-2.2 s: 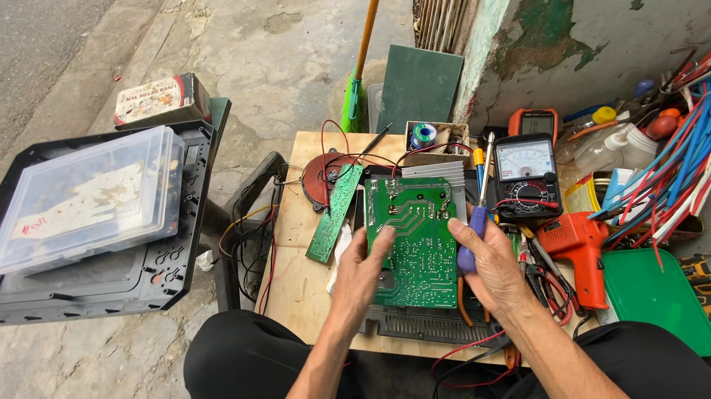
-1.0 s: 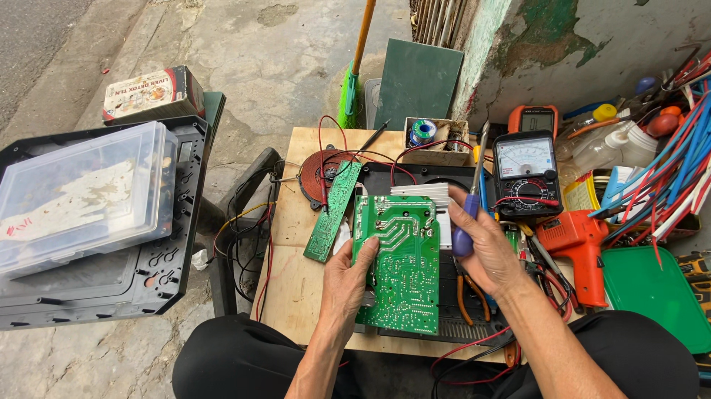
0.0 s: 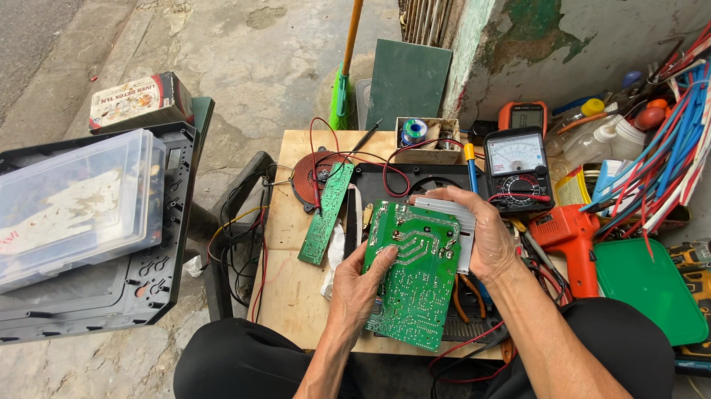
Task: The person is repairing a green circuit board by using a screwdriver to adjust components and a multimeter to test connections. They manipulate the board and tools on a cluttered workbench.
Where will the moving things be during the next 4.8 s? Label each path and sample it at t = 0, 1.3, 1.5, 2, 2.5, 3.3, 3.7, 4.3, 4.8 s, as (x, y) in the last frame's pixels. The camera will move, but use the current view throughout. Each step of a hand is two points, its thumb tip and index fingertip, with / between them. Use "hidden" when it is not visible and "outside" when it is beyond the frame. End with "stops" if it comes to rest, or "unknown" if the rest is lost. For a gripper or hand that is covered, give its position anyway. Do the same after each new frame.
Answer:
large green circuit board with heatsink: (413, 272) (413, 272) (413, 273) (407, 274) (404, 241) (383, 224) (380, 225) (383, 221) (386, 221)
left hand: (392, 251)/(396, 236) (393, 251)/(397, 240) (393, 252)/(397, 242) (397, 245)/(391, 243) (383, 263)/(377, 272) (392, 254)/(391, 236) (387, 252)/(390, 242) (389, 251)/(405, 258) (391, 251)/(397, 273)
right hand: (451, 190)/(426, 196) (456, 201)/(431, 198) (456, 202)/(432, 199) (442, 201)/(428, 197) (450, 202)/(452, 189) (455, 198)/(436, 186) (438, 199)/(426, 198) (444, 199)/(438, 200) (449, 202)/(442, 202)

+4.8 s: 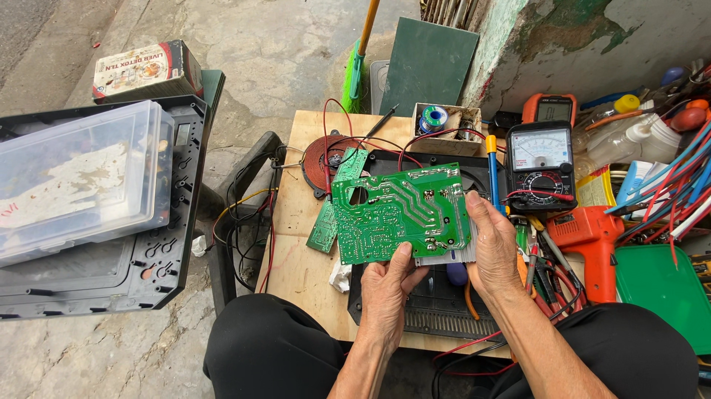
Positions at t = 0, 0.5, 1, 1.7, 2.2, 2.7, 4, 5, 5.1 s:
large green circuit board with heatsink: (402, 214) (402, 216) (399, 222) (377, 225) (365, 219) (364, 223) (365, 222) (371, 227) (370, 228)
purple-handled screwdriver: (457, 270) (457, 270) (457, 270) (457, 270) (456, 242) (472, 240) (447, 245) (462, 231) (461, 231)
left hand: (406, 246)/(411, 269) (407, 247)/(414, 265) (409, 253)/(407, 240) (389, 253)/(383, 234) (383, 239)/(376, 230) (383, 243)/(375, 233) (383, 242)/(377, 236) (388, 249)/(382, 242) (388, 249)/(382, 242)
right hand: (470, 197)/(462, 197) (472, 198)/(462, 199) (464, 203)/(454, 201) (451, 204)/(430, 201) (461, 262)/(470, 257) (471, 232)/(489, 222) (433, 248)/(448, 231) (456, 223)/(471, 218) (457, 222)/(471, 219)

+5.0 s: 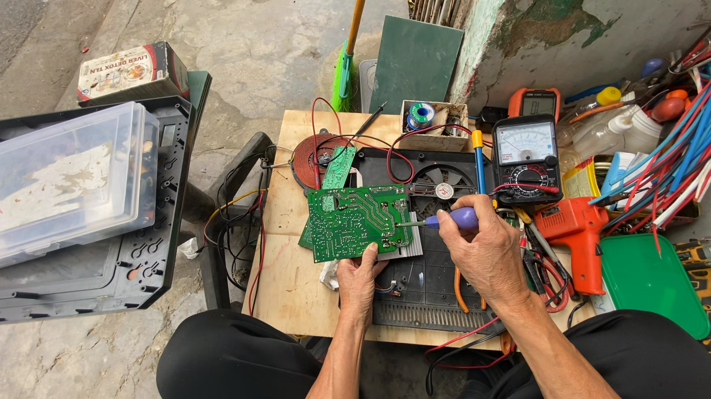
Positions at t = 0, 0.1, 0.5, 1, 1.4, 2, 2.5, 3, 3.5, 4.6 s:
large green circuit board with heatsink: (360, 223) (360, 223) (359, 223) (359, 223) (360, 224) (360, 224) (360, 221) (359, 208) (381, 167) (391, 173)
purple-handled screwdriver: (442, 221) (441, 220) (440, 225) (441, 225) (442, 223) (444, 222) (461, 231) (425, 262) stops
left hand: (377, 244)/(372, 237) (377, 244)/(371, 237) (377, 243)/(371, 237) (378, 243)/(372, 237) (379, 245)/(374, 240) (378, 244)/(372, 235) (377, 244)/(372, 239) (371, 235)/(366, 244) (393, 213)/(387, 208) (408, 202)/(401, 192)
right hand: (441, 215)/(456, 210) (442, 214)/(455, 210) (441, 221)/(453, 213) (440, 229)/(445, 214) (434, 222)/(450, 211) (425, 214)/(455, 217) (463, 212)/(476, 217) (456, 231)/(461, 218) (425, 199)/(421, 183) (429, 207)/(428, 189)

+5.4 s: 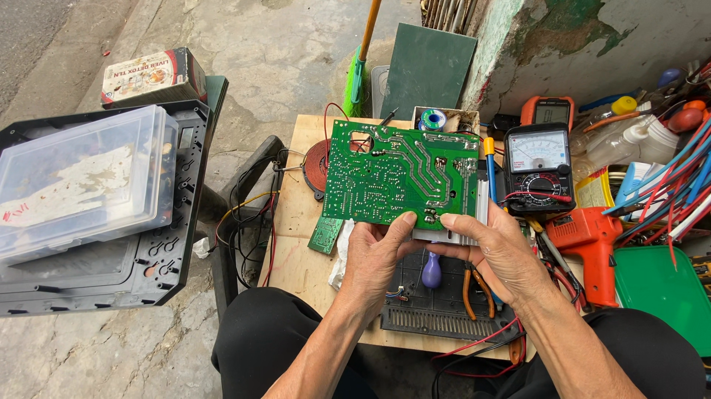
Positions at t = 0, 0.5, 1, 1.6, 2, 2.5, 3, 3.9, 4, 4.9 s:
large green circuit board with heatsink: (402, 177) (402, 177) (403, 177) (401, 189) (399, 195) (399, 194) (400, 192) (399, 198) stops
left hand: (419, 214)/(412, 204) (416, 218)/(409, 209) (418, 214)/(411, 203) (414, 216)/(407, 211) (413, 221)/(406, 217) (414, 221)/(407, 217) (416, 222)/(409, 214) (412, 226)/(406, 220) stops
right hand: (440, 218)/(440, 191) (440, 220)/(440, 194) (441, 219)/(442, 194) (426, 226)/(445, 196) (426, 225)/(445, 201) (428, 222)/(446, 202) (428, 219)/(444, 202) (431, 217)/(440, 207) (429, 219)/(439, 207) (428, 220)/(446, 200)

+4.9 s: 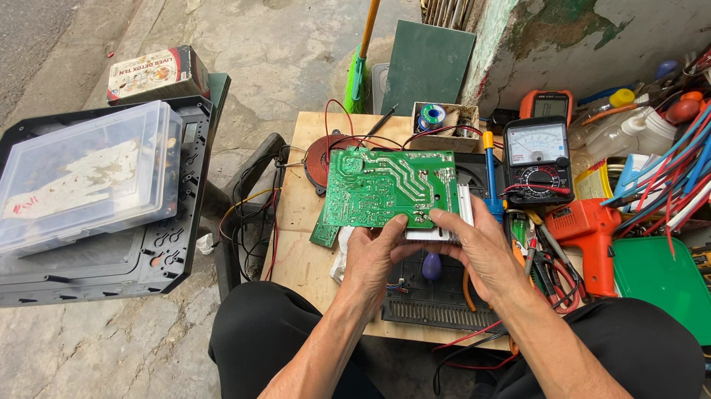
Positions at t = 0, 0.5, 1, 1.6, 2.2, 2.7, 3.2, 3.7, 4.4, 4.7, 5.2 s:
large green circuit board with heatsink: (393, 191) (409, 184) (408, 188) (421, 170) stops
left hand: (409, 213)/(401, 214) (418, 220)/(414, 212) (422, 216)/(415, 211) (413, 222)/(403, 218) (418, 225)/(418, 220) stops
right hand: (427, 210)/(445, 192) (446, 196)/(441, 187) (446, 208)/(441, 204) (442, 207)/(455, 186) (438, 214)/(454, 190) stops

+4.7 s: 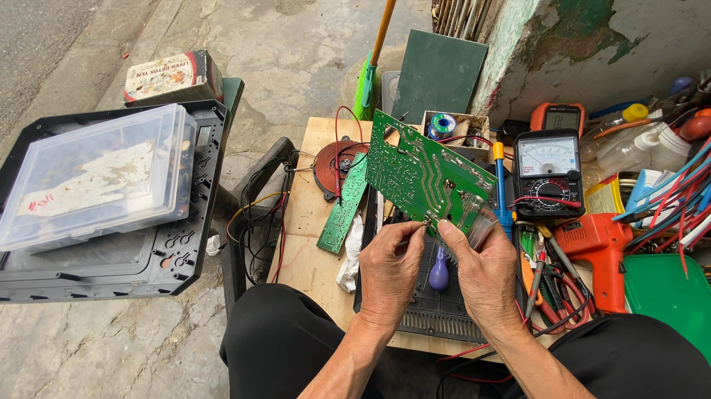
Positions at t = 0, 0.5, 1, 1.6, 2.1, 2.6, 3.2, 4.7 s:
large green circuit board with heatsink: (429, 176) (428, 176) (428, 174) (428, 176) (430, 177) (431, 175) (426, 176) (413, 193)
left hand: (420, 231)/(423, 229) (419, 229)/(422, 227) (419, 230)/(422, 227) (417, 229)/(420, 226) (418, 230)/(420, 225) (417, 229)/(418, 225) (411, 229)/(412, 224) (422, 240)/(398, 217)
right hand: (444, 224)/(459, 205) (442, 223)/(457, 205) (442, 225)/(456, 207) (441, 223)/(452, 211) (442, 223)/(454, 212) (439, 222)/(450, 217) (432, 223)/(442, 221) (438, 220)/(451, 198)

